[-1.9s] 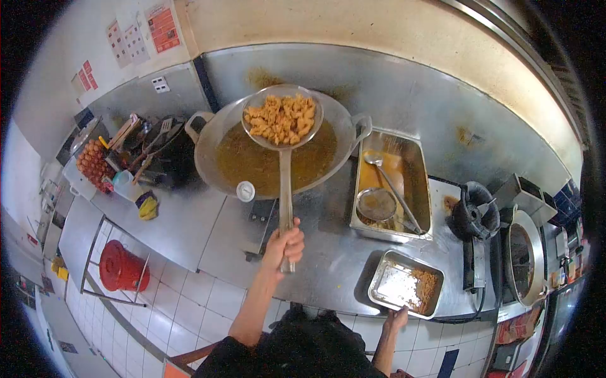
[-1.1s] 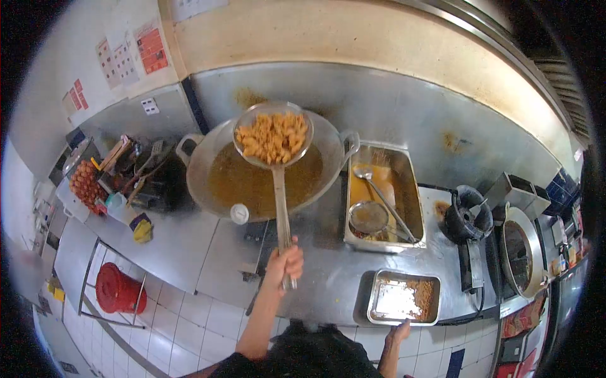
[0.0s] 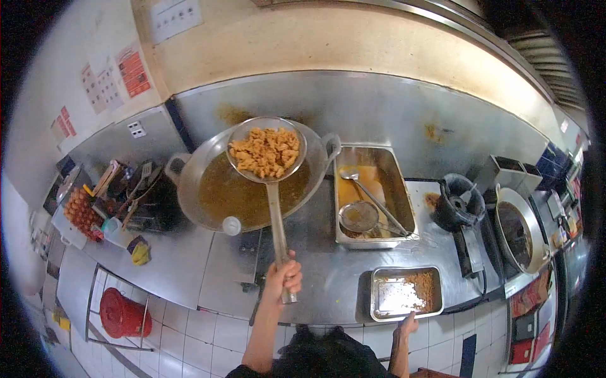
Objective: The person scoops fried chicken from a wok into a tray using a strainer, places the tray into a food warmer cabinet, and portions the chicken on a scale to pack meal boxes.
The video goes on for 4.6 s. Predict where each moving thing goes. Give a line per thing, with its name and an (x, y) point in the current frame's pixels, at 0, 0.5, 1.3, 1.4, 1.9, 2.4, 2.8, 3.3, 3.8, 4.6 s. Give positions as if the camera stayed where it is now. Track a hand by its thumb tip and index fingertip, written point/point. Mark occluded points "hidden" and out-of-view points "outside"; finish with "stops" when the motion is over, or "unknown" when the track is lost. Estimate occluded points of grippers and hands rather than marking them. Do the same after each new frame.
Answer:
large long-handled mesh strainer: (270, 174) (271, 148) (366, 187) (363, 188) (363, 184) (356, 202) (351, 199) (366, 204) (342, 165) (261, 175)
shallow steel tray: (406, 293) (422, 287) (393, 210) (392, 210) (386, 210) (379, 231) (377, 233) (375, 236) (373, 234) (427, 302)
batch of fried chicken: (266, 152) (280, 119) (390, 174) (391, 177) (390, 201) (382, 225) (378, 228) (375, 235) (375, 231) (427, 302)
left hand: (290, 259)/(292, 251) (274, 279)/(279, 265) (315, 319)/(317, 307) (312, 317)/(314, 305) (312, 316)/(312, 304) (302, 321)/(303, 311) (296, 322)/(296, 311) (297, 322)/(294, 309) (293, 316)/(292, 303) (269, 252)/(284, 243)
right hand: (414, 307)/(409, 311) (445, 297)/(441, 299) (422, 201)/(418, 206) (419, 199)/(416, 203) (418, 204)/(415, 204) (412, 231)/(410, 228) (409, 238)/(406, 233) (403, 241)/(402, 237) (401, 250)/(401, 246) (441, 320)/(444, 315)

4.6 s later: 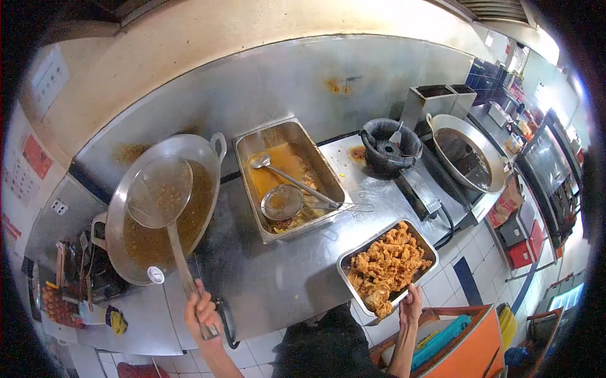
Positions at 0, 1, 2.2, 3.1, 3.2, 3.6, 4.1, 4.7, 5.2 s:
large long-handled mesh strainer: (164, 208) (178, 204) (178, 204) (171, 208) (173, 210) (162, 204) (177, 185) (269, 164) (281, 149)
shallow steel tray: (388, 267) (379, 236) stops
batch of fried chicken: (388, 266) (378, 236) stops
left hand: (188, 294)/(197, 279) (308, 173)/(309, 169) (411, 206)/(407, 201) (191, 271)/(198, 258) (197, 265)/(203, 248) (238, 262)/(233, 248) (284, 267)/(274, 254) (321, 253)/(312, 246) (338, 244)/(332, 236)
right hand: (410, 283)/(412, 276) (428, 284)/(422, 287) (411, 262)/(409, 264) (418, 234)/(414, 236) (417, 233)/(412, 235) (419, 255)/(415, 256) (422, 252)/(418, 254) (430, 262)/(425, 263) (410, 259)/(405, 262)

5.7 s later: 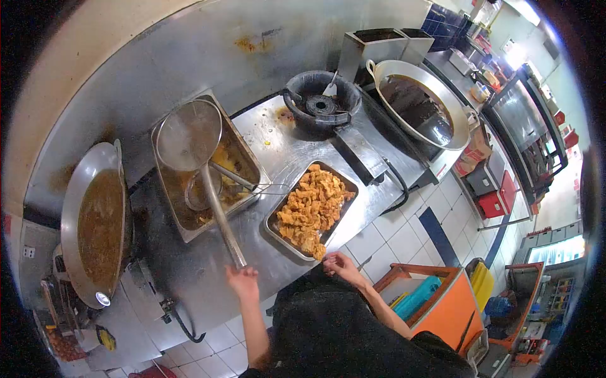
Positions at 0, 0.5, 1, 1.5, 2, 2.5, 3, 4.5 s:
shallow steel tray: (312, 210) (312, 210) (312, 210) (404, 222) (481, 229) (513, 218) (539, 182) hidden
batch of fried chicken: (312, 208) (312, 208) (312, 207) (397, 224) (480, 228) (512, 217) (538, 182) hidden
left hand: (226, 262)/(238, 253) (265, 262)/(270, 260) (293, 241)/(290, 245) (377, 261)/(374, 259) (477, 234)/(473, 234) (511, 206)/(505, 208) (541, 183)/(538, 184) (531, 131)/(531, 132)
right hand: (327, 258)/(326, 254) (328, 230)/(332, 227) (344, 217)/(346, 216) (438, 238)/(436, 228) (497, 249)/(495, 245) (522, 231)/(519, 234) (552, 192)/(550, 191) (534, 137)/(533, 136)

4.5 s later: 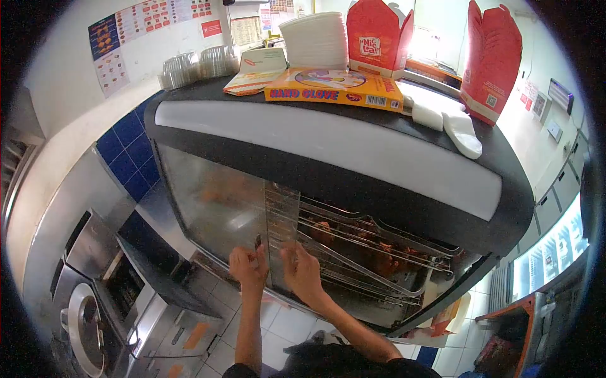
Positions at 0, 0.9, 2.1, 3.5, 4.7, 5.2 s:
sliding glass warmer door: (248, 225) (342, 262) hidden hidden hidden hidden
sliding glass warmer door: hidden hidden hidden (404, 158) (322, 148) (328, 150)
left hand: (261, 242)/(253, 253) (383, 278)/(385, 260) (521, 300)/(519, 298) (400, 144)/(400, 142) (295, 126)/(291, 120) (355, 172)/(355, 177)
right hand: (283, 254)/(286, 244) (420, 350)/(422, 348) (530, 301)/(528, 297) (437, 178)/(436, 181) (342, 178)/(340, 180) (343, 176)/(342, 177)

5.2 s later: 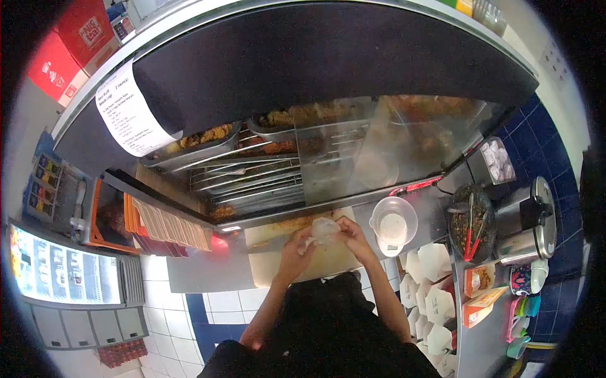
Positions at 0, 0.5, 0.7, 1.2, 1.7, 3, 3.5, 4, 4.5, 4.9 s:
clear plastic glove: (324, 232) (324, 234) (320, 236) (318, 243) (328, 238) (326, 246) (327, 238) (335, 251) (314, 226) (309, 232)
left hand: (315, 237)/(312, 229) (316, 236)/(312, 233) (308, 237)/(306, 233) (309, 244)/(308, 239) (322, 242)/(320, 242) (330, 259)/(332, 251) (323, 243)/(326, 231) (329, 248)/(317, 234) (314, 239)/(325, 228) (304, 241)/(310, 237)
right hand: (333, 233)/(332, 229) (335, 233)/(337, 232) (352, 244)/(356, 238) (386, 263)/(397, 250) (354, 252)/(352, 248) (336, 260)/(333, 244) (342, 249)/(341, 248) (349, 234)/(343, 239) (323, 263)/(329, 257) (305, 248)/(313, 235)

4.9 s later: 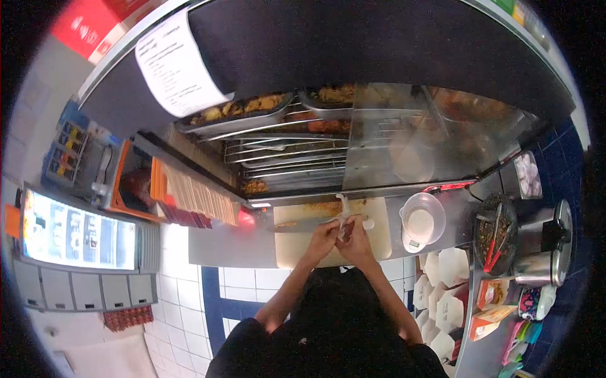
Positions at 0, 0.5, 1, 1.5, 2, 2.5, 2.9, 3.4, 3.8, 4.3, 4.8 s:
clear plastic glove: (343, 217) (339, 218) (323, 219) (302, 229) (200, 129) (190, 165) (241, 265) (425, 229) (277, 206) (190, 134) (180, 174)
handful of fried chicken: hidden hidden hidden hidden hidden (206, 112) (217, 178) (421, 225) (425, 213) stops
left hand: (336, 226)/(342, 223) (338, 243)/(342, 238) (343, 220)/(334, 204) (314, 211)/(306, 190) (233, 108)/(219, 103) (226, 125)/(204, 113) (285, 210)/(294, 154) (434, 232)/(443, 218) (310, 157)/(311, 142) (222, 107)/(213, 93) (198, 141)/(193, 116)
right hand: (336, 233)/(347, 221) (340, 227)/(339, 226) (323, 237)/(332, 231) (305, 284)/(313, 282) (369, 289)/(373, 283) (371, 290)/(373, 284) (354, 275)/(355, 269) (413, 291)/(412, 290) (417, 293)/(417, 294) (423, 277)/(422, 277) (411, 287)/(410, 288)

